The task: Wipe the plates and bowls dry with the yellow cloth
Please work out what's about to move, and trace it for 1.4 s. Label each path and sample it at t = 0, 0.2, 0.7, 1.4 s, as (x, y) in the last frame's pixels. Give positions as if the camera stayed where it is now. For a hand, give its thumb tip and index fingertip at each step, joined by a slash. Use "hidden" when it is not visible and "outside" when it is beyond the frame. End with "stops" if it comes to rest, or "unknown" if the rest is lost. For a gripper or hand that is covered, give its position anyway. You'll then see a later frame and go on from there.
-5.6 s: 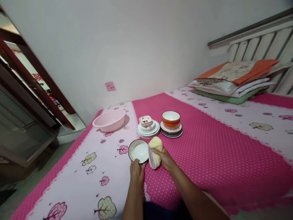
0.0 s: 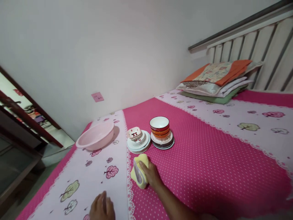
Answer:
yellow cloth: (140, 170) (141, 171) (143, 185) outside
left hand: (106, 197)/(108, 191) (109, 196)/(108, 189) (107, 197)/(108, 189) (109, 216)/(106, 202)
right hand: (140, 161)/(139, 162) (141, 162)/(141, 161) (142, 177)/(143, 172) outside

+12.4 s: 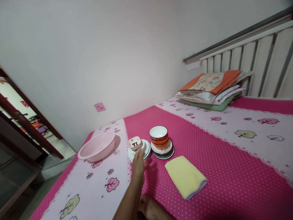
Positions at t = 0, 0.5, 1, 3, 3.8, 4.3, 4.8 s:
dark red bowl with white inside: (158, 133) (156, 135) (154, 137) (106, 161) stops
stack of orange bowls: (160, 141) (159, 142) (159, 144) (111, 168) stops
stack of white plates with small patterned dishes: (138, 149) (138, 149) (138, 149) (138, 149) (138, 149) (139, 151) (135, 169)

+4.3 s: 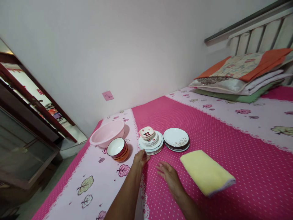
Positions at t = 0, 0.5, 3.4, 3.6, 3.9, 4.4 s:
stack of white plates with small patterned dishes: (151, 141) (148, 160) (93, 181) stops
stack of dark-rimmed floral plates: (176, 139) (176, 139) (173, 141) (169, 145) (153, 165) (127, 182)
left hand: (144, 146)/(145, 148) (144, 170)/(144, 173) (162, 141)/(164, 143) (159, 145)/(161, 147) (143, 167)/(144, 171) (114, 189)/(114, 189)
right hand: (160, 164)/(158, 161) (164, 160)/(162, 156) (179, 136)/(180, 134) (174, 138)/(176, 136) (160, 158)/(160, 158) (137, 175)/(134, 171)

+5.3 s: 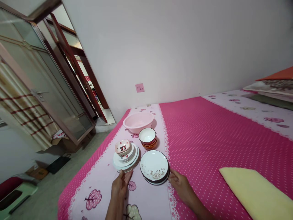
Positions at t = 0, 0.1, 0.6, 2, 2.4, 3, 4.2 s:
yellow cloth: (257, 194) (257, 194) (257, 194) (257, 194) (253, 189) (217, 219) outside
right hand: (167, 177)/(164, 168) (167, 177)/(164, 168) (167, 175)/(161, 162) (255, 191)/(244, 180) (268, 187)/(265, 192) (232, 216)/(214, 203) unknown

